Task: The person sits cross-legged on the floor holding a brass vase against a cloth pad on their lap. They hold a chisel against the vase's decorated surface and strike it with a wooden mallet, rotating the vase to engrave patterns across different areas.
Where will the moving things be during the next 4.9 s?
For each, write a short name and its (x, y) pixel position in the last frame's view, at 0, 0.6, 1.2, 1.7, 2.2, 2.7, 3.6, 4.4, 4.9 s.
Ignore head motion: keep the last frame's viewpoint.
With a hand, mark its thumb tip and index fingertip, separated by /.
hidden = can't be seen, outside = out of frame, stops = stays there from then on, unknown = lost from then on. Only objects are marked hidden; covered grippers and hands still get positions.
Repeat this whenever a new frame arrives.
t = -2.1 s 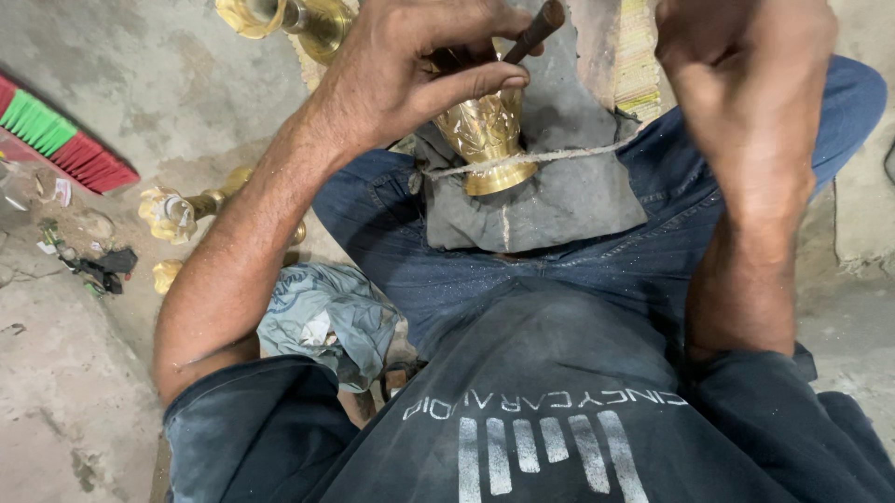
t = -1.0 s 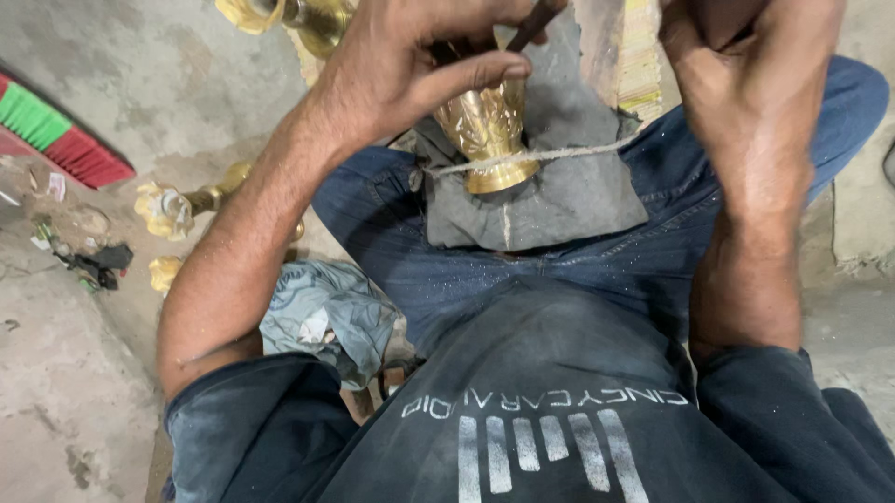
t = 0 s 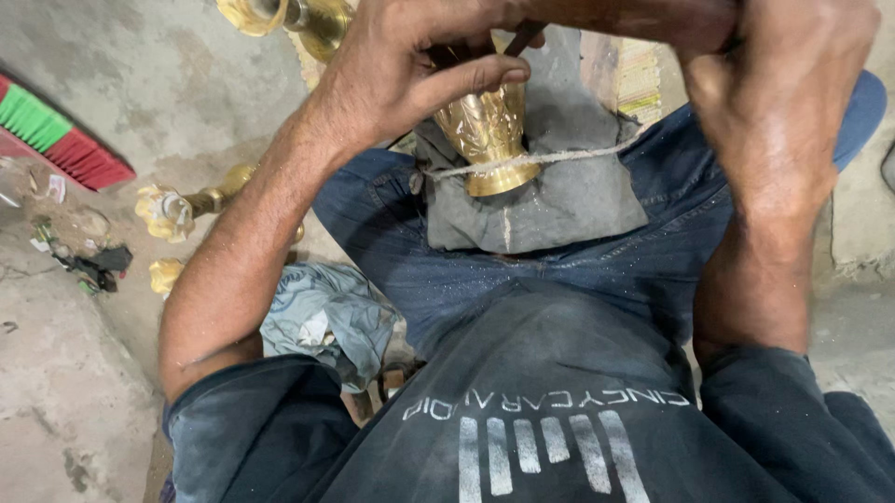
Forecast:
wooden mallet: (636, 17) (650, 22) (730, 21) (746, 18) (656, 18) (680, 18) (640, 27) (619, 23) (628, 24)
left hand: (508, 79)/(521, 31) (513, 79)/(525, 30) (500, 72)/(521, 21) (497, 70)/(506, 46) (507, 73)/(502, 50) (511, 72)/(517, 38) (516, 79)/(525, 27) (511, 92)/(511, 47) (507, 95)/(515, 46)
right hand: (727, 38)/(749, 25) (711, 54)/(731, 53) (733, 62)/(745, 40) (715, 34)/(745, 35) (723, 42)/(756, 46) (713, 53)/(741, 46) (693, 56)/(699, 26) (731, 55)/(747, 37) (715, 61)/(737, 43)

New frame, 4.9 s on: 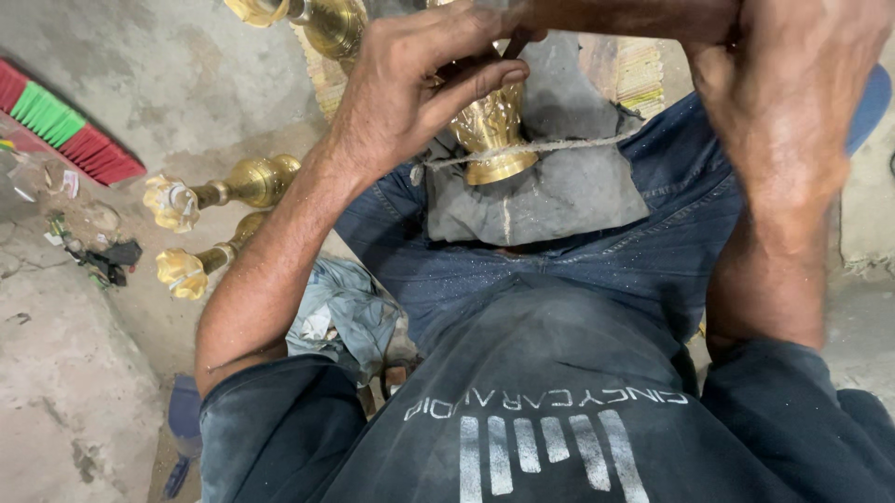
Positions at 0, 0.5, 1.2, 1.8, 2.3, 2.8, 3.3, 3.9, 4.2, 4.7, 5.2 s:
dark metal chisel: (515, 45) (524, 36) (517, 36) (512, 23) (505, 35) (506, 22) (501, 23) (505, 6) outside (314, 6) (379, 55)
wooden mallet: (629, 17) (717, 16) (640, 11) (705, 13) (627, 11) (715, 8) (640, 8) outside outside outside (486, 7)
engraved brass vase: (487, 112) (487, 112) (487, 112) (487, 112) (487, 112) (487, 112) (487, 112) (487, 112) (487, 112) (479, 72) (481, 81)
left hand: (506, 86)/(514, 36) (504, 81)/(514, 27) (501, 76)/(513, 21) (503, 67)/(514, 9) (503, 69)/(515, 18) (500, 60)/(513, 13) (504, 50)/(505, 21) (488, 43)/(509, 3) (500, 46)/outside (352, 18)/outside (413, 67)/(398, 41)
right hand: (717, 52)/(739, 33) (706, 45)/(727, 38) (725, 33)/(738, 31) (710, 48)/(736, 32) (717, 39)/(743, 20) (712, 44)/(741, 16) (707, 48)/(744, 9) (702, 32)/outside (700, 25)/outside (523, 75)/outside (502, 103)/outside

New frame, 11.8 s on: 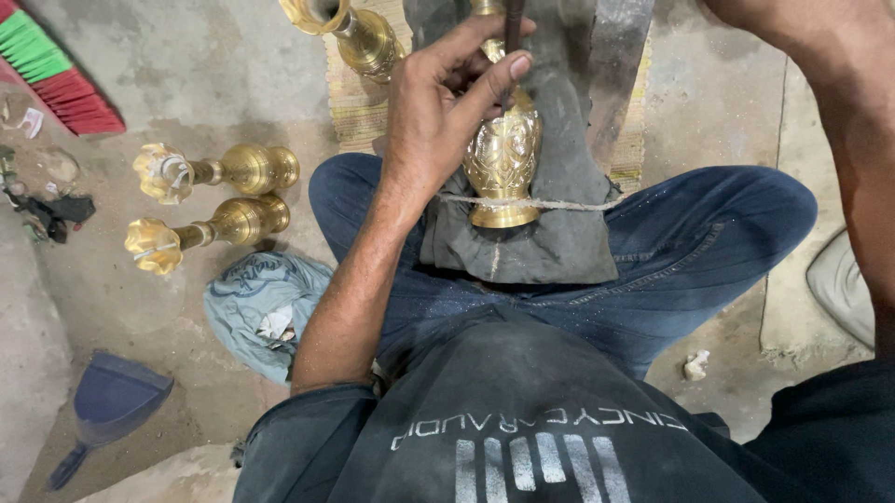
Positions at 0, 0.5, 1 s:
dark metal chisel: (512, 32) (521, 38) (497, 76)
left hand: (522, 64)/(520, 18) (530, 65)/(530, 27) (509, 107)/(495, 70)

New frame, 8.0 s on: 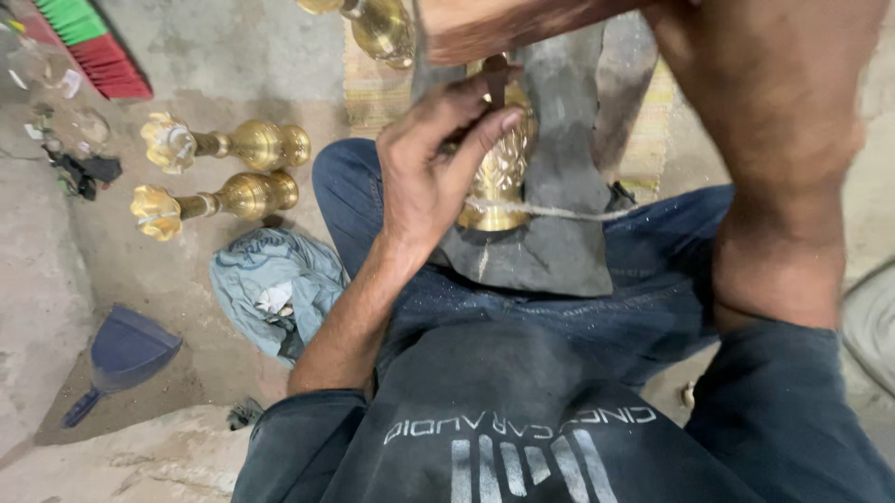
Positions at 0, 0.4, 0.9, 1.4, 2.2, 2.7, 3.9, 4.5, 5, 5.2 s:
dark metal chisel: (496, 88) hidden hidden hidden (503, 116) hidden (502, 95) (498, 112) (503, 98) (503, 87)
wooden mallet: hidden (583, 35) (596, 37) (578, 46) (575, 54) (586, 40) (625, 6) (588, 33) (588, 19) outside
left hand: (509, 122)/(493, 90) (510, 134)/(502, 95) (515, 142)/(496, 115) (515, 139)/(501, 109) (516, 139)/(497, 111) (509, 132)/(489, 110) (516, 132)/(496, 97) (512, 137)/(496, 104) (515, 124)/(494, 104) (515, 129)/(503, 95)

